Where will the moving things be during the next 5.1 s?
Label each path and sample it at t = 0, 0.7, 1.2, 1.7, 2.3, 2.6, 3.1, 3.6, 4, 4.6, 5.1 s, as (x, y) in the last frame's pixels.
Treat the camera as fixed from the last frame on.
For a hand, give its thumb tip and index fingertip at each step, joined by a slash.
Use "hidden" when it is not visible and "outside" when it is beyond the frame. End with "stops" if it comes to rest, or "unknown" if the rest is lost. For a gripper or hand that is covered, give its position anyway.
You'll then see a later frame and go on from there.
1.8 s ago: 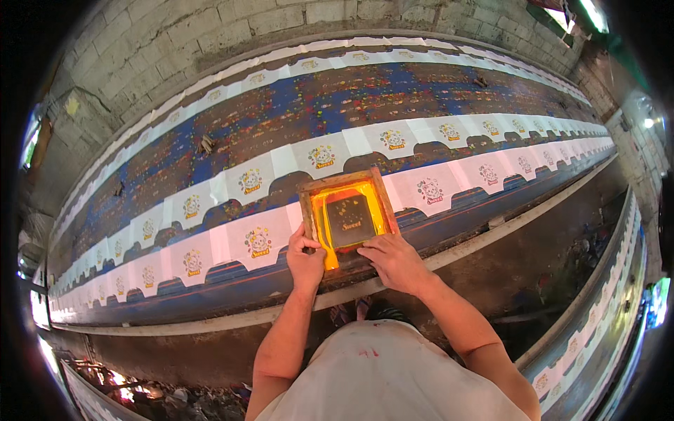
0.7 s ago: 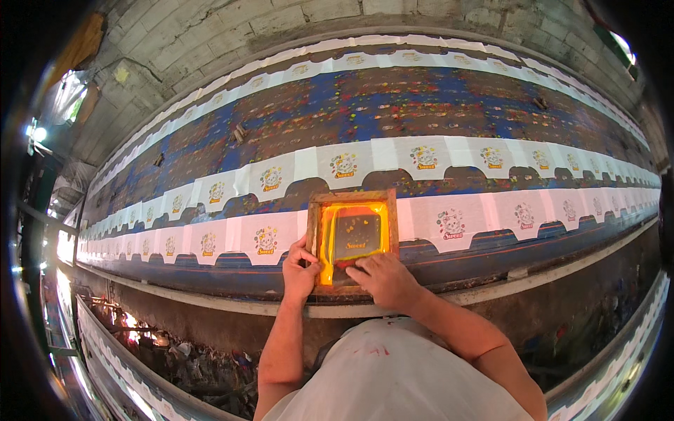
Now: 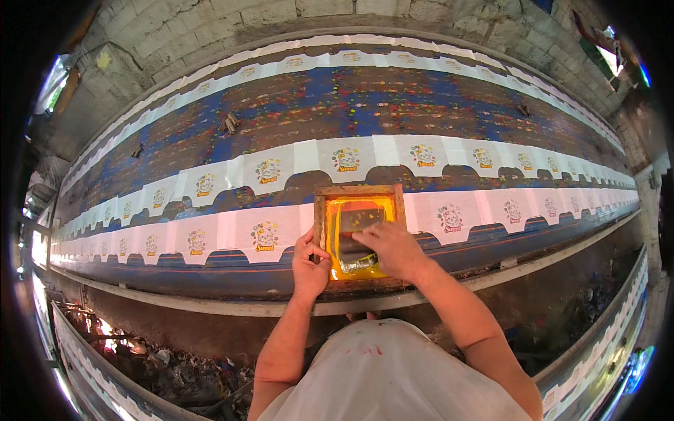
wooden screen-printing frame with yellow ink: (360, 237) (372, 230) (444, 224) (446, 224) (443, 224) (444, 225) (436, 229) (431, 228) (438, 228) (442, 226) (460, 219)
small dark squeegee: (359, 241) (374, 265) (446, 255) (448, 255) (453, 252) (454, 250) (443, 207) (450, 256) (444, 215) (448, 254) (461, 251)
left hand: (327, 258)/(326, 258) (331, 254)/(328, 254) (406, 247)/(406, 246) (407, 251)/(407, 249) (414, 250)/(414, 249) (415, 249)/(416, 249) (406, 252)/(407, 251) (401, 253)/(404, 251) (408, 252)/(411, 251) (413, 249)/(415, 247) (426, 245)/(427, 244)
right hand: (378, 252)/(356, 235) (407, 282)/(410, 264) (472, 271)/(477, 254) (479, 268)/(483, 254) (466, 271)/(460, 256) (470, 254)/(460, 243) (456, 216)/(444, 204) (461, 259)/(449, 249) (456, 221)/(443, 210) (458, 279)/(451, 261) (488, 266)/(492, 250)

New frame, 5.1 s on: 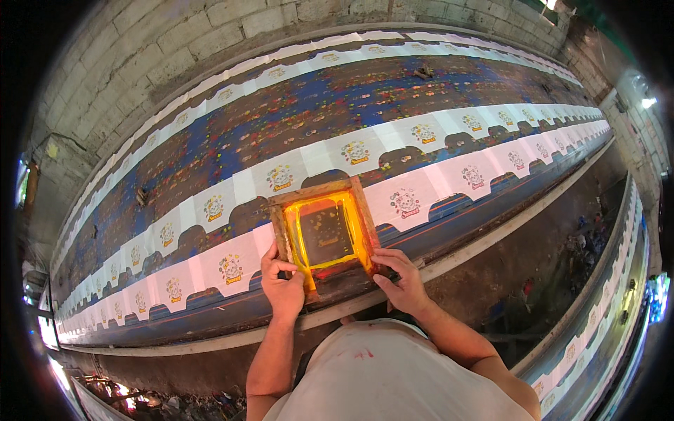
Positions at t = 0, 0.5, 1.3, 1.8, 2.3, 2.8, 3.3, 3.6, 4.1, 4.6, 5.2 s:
wooden screen-printing frame with yellow ink: (325, 236) (402, 209) (405, 211) (404, 211) (406, 210) (405, 211) (403, 213) (405, 212) (405, 211) (411, 204) (474, 180)
small dark squeegee: (336, 269) (408, 241) (414, 238) (436, 203) (412, 209) (399, 195) (413, 239) (397, 188) (416, 237) (419, 238) (479, 210)
left hand: (299, 270)/(294, 271) (367, 246)/(366, 244) (377, 242)/(375, 242) (382, 237)/(381, 235) (379, 232)/(372, 219) (369, 236)/(368, 228) (365, 238)/(364, 231) (369, 238)/(370, 231) (374, 238)/(372, 226) (377, 241)/(375, 228) (442, 214)/(443, 205)
right hand: (375, 279)/(374, 260) (444, 250)/(443, 233) (427, 255)/(420, 240) (438, 217)/(446, 200) (421, 220)/(415, 203) (411, 200)/(397, 191) (429, 236)/(412, 233) (413, 188)/(394, 181) (435, 249)/(415, 240) (450, 243)/(449, 224) (504, 217)/(504, 202)

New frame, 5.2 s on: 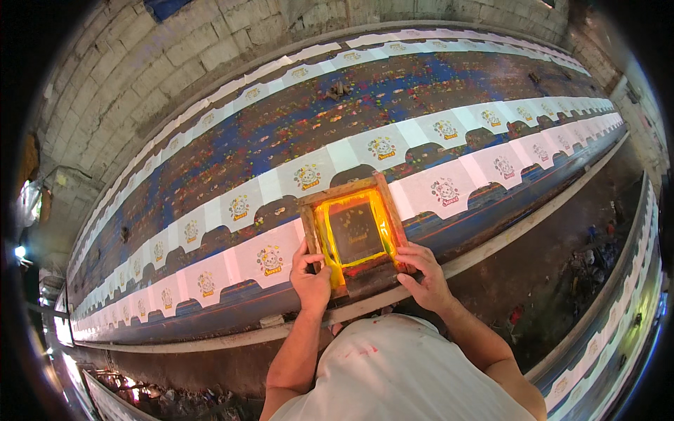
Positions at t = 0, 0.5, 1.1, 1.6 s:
small dark squeegee: (365, 266) (369, 265) (366, 263) (354, 213)
left hand: (326, 267)/(322, 258) (329, 268)/(324, 259) (336, 264)/(332, 260) (281, 249)/(279, 244)
right hand: (399, 277)/(398, 259) (406, 274)/(404, 257) (389, 278)/(372, 266) (373, 214)/(356, 207)

